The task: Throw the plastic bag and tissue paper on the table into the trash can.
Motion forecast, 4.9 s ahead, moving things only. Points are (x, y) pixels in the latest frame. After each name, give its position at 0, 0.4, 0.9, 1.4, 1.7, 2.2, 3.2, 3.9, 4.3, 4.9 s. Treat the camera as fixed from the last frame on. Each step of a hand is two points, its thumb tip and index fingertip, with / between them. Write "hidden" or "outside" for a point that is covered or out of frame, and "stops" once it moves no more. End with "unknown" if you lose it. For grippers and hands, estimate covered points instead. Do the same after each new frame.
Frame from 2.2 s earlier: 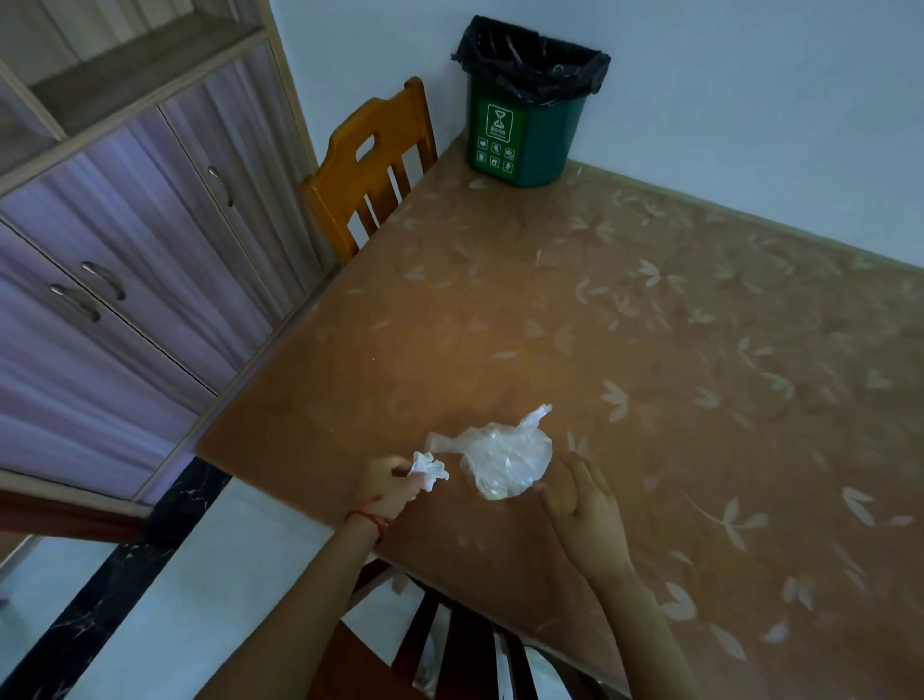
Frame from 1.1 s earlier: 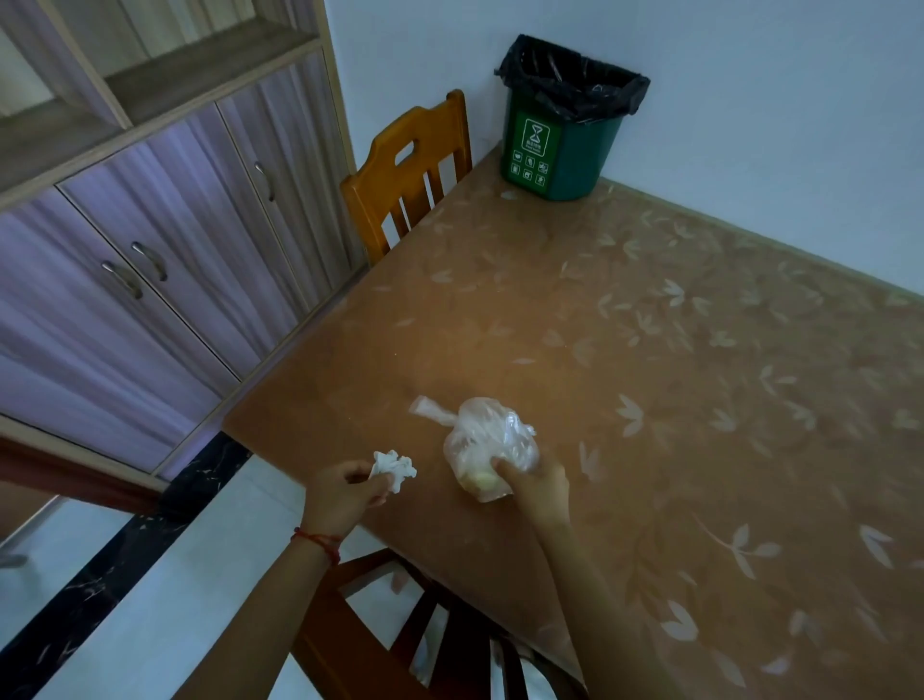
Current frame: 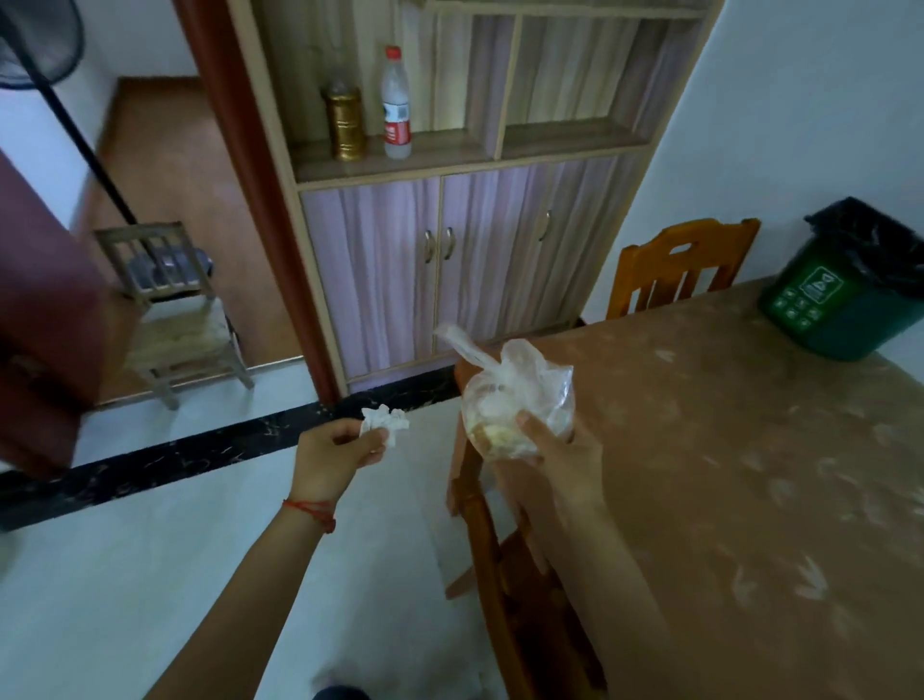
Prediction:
clear plastic bag with food scraps: (515, 401) (317, 392) (263, 354) (301, 259) (328, 240) (387, 233) (539, 241) (643, 196) (686, 193) (756, 205)
crumpled white tissue: (384, 421) (204, 440) (148, 395) (213, 288) (259, 256) (345, 228) (507, 230) (611, 186) (651, 181) (727, 190)
left hand: (385, 429)/(385, 431) (190, 448)/(189, 460) (139, 398)/(132, 400) (211, 279)/(208, 278) (253, 250)/(251, 249) (338, 220)/(331, 224) (501, 225)/(499, 219) (608, 181)/(609, 176) (649, 175)/(651, 171) (723, 184)/(725, 178)
right hand: (518, 415)/(533, 401) (307, 402)/(334, 392) (257, 362)/(276, 353) (298, 263)/(307, 256) (323, 237)/(335, 238) (379, 231)/(386, 235) (531, 234)/(539, 236) (639, 186)/(648, 186) (682, 180)/(693, 183) (755, 189)/(760, 195)

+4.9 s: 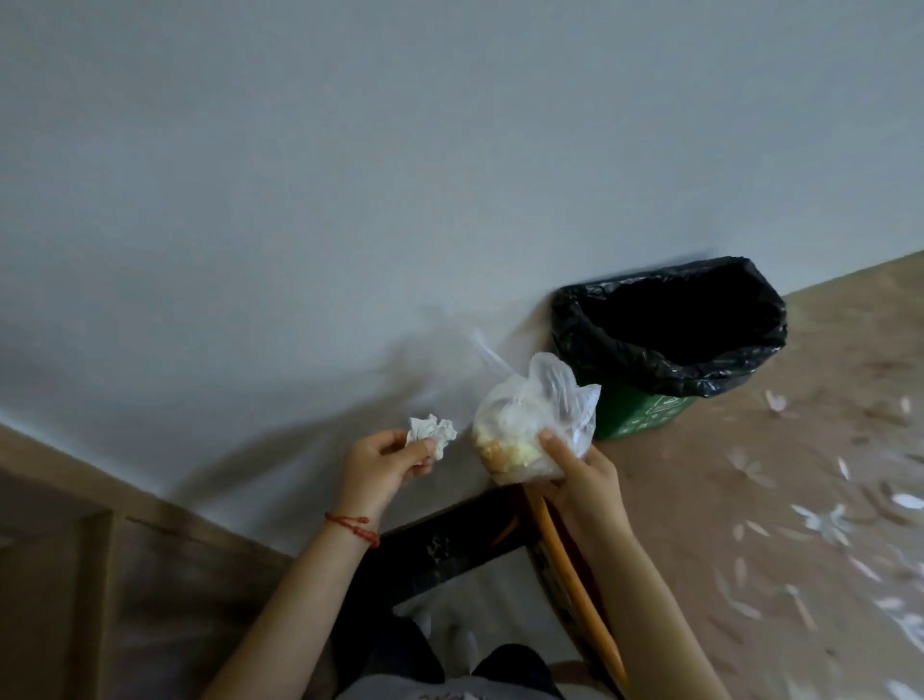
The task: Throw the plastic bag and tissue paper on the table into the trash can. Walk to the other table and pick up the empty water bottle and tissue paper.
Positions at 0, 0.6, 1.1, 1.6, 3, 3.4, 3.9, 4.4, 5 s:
clear plastic bag with food scraps: (531, 421) (624, 450) (729, 334) (717, 298) hidden (659, 355) (659, 355) hidden hidden
crumpled white tissue: (432, 433) (530, 396) (563, 389) (569, 382) (654, 341) hidden hidden hidden hidden
left hand: (430, 445)/(431, 443) (528, 401)/(529, 397) (562, 391)/(565, 388) (567, 384)/(571, 380) (667, 296)/(665, 290) (639, 397)/(638, 369) (616, 480)/(621, 444) (731, 636)/(760, 592) outside
right hand: (541, 433)/(539, 421) (629, 453)/(635, 451) (728, 341)/(728, 345) (731, 289)/(732, 307) (669, 437)/(701, 428) (659, 476)/(703, 457) (668, 554)/(722, 545) outside outside

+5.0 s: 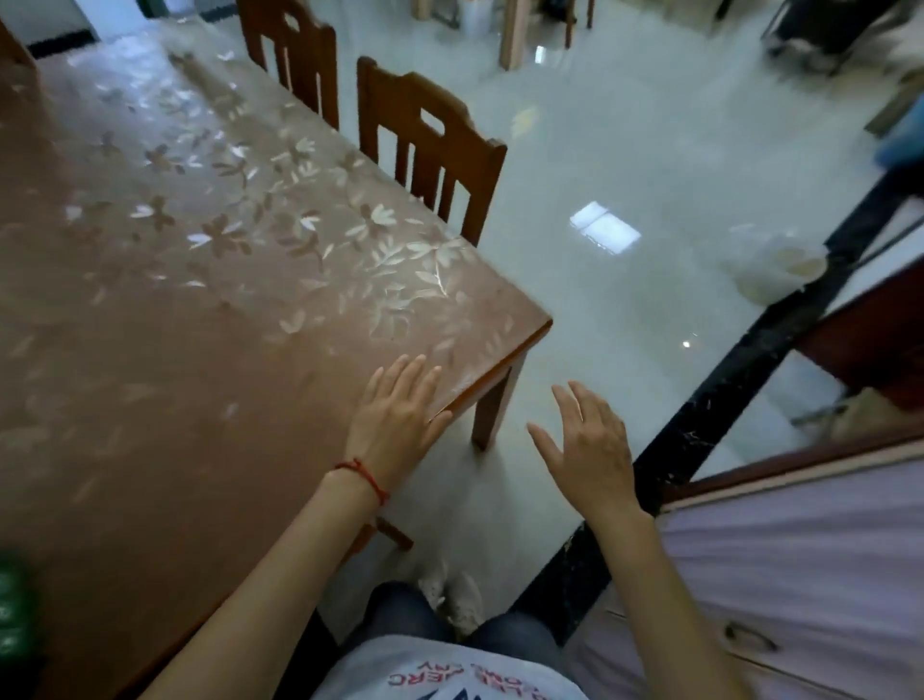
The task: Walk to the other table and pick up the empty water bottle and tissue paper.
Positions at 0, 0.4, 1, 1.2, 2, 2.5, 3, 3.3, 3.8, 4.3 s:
left hand: (444, 408)/(429, 382) (538, 414)/(531, 382) (648, 368)/(633, 345) (703, 331)/(685, 311) (762, 186)/(742, 185) (793, 122)/(752, 145) (737, 111)/(699, 140) (691, 135)/(659, 156) (596, 94)/(569, 121) (514, 58)/(492, 71)
right hand: (534, 423)/(558, 397) (628, 475)/(668, 458) (725, 424)/(760, 415) (772, 387)/(809, 374) (831, 237)/(861, 225) (840, 180)/(860, 166) (794, 103)/(779, 119) (743, 101)/(726, 118) (642, 67)/(634, 85) (556, 28)/(554, 48)

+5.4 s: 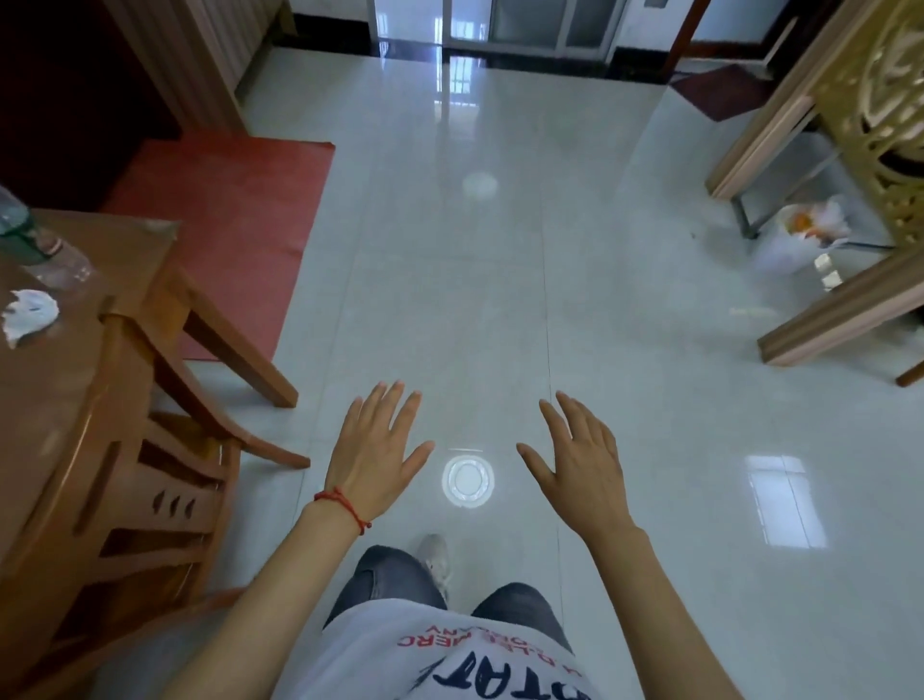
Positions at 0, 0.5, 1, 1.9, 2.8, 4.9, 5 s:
empty water bottle with green label: (32, 242) (32, 242) (32, 242) (32, 242) (32, 242) (43, 215) (47, 213)
left hand: (431, 424)/(406, 413) (446, 254)/(421, 264) (432, 161)/(409, 182) (301, 118)/(283, 145) (232, 162)/(223, 209) (44, 301)/(48, 320) (27, 280)/(32, 317)
right hand: (523, 434)/(543, 413) (521, 246)/(534, 247) (498, 148)/(509, 155) (346, 87)/(353, 96) (246, 124)/(225, 129) outside outside

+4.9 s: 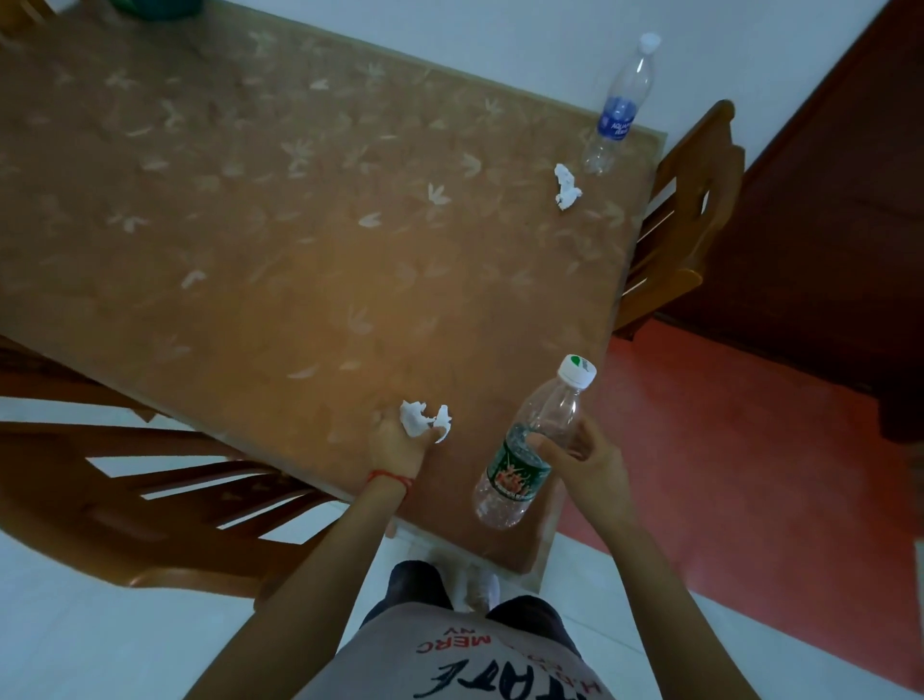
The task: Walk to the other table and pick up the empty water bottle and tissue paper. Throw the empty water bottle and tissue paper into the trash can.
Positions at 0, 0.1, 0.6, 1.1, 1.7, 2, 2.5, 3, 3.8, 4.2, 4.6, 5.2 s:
empty water bottle with green label: (530, 447) (534, 450) (539, 450) (509, 435) (476, 438) (440, 465) (311, 681) outside outside outside outside outside
crumpled white tissue: (424, 420) (426, 417) (428, 422) (393, 420) (339, 485) (298, 578) outside outside outside outside outside outside
left hand: (426, 439)/(413, 435) (447, 429)/(417, 424) (434, 433)/(427, 417) (391, 441)/(380, 429) (351, 472)/(327, 470) (307, 554)/(283, 551) outside outside outside outside outside outside
right hand: (531, 435)/(544, 411) (535, 438)/(548, 416) (541, 438)/(555, 414) (509, 424)/(520, 402) (480, 433)/(473, 402) (442, 469)/(427, 439) outside outside outside outside outside outside

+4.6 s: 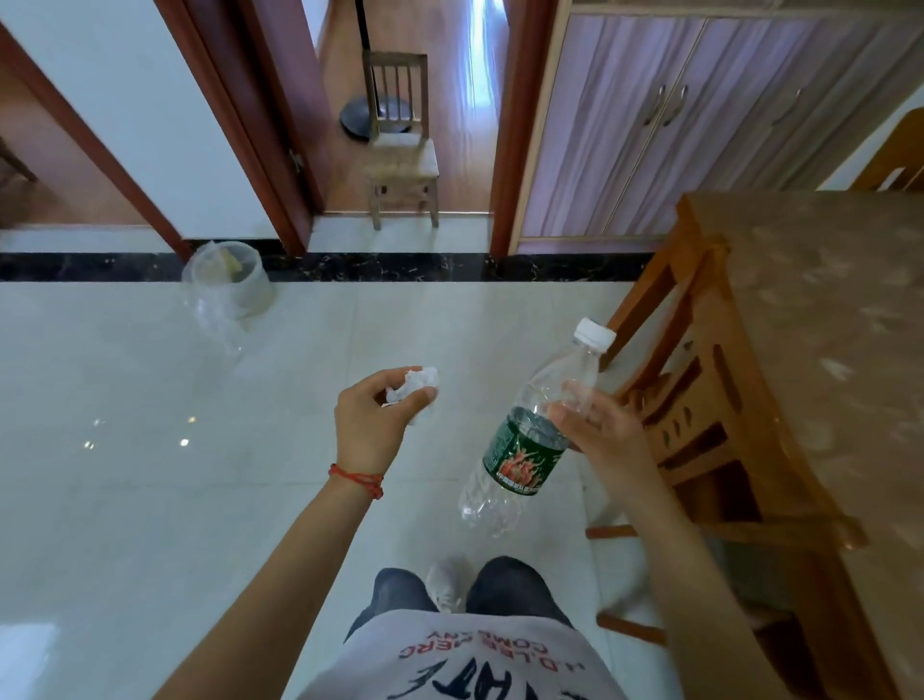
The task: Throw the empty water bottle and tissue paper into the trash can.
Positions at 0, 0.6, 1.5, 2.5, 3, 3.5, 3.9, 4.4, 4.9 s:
empty water bottle with green label: (533, 432) (533, 200) (539, 59) (664, 58) (704, 48) (802, 41) (890, 34) outside outside
crumpled white tissue: (413, 387) (445, 176) (484, 41) (646, 36) (697, 36) (786, 29) (863, 30) outside outside
left hand: (429, 386)/(423, 376) (457, 176)/(452, 166) (492, 37)/(489, 34) (651, 35)/(656, 35) (701, 35)/(711, 34) (792, 31)/(802, 24) (870, 31)/(877, 28) outside outside
right hand: (548, 406)/(555, 378) (544, 178)/(549, 170) (551, 43)/(557, 41) (680, 48)/(682, 58) (723, 31)/(719, 59) (828, 9)/(814, 64) (914, 19)/(908, 40) outside outside

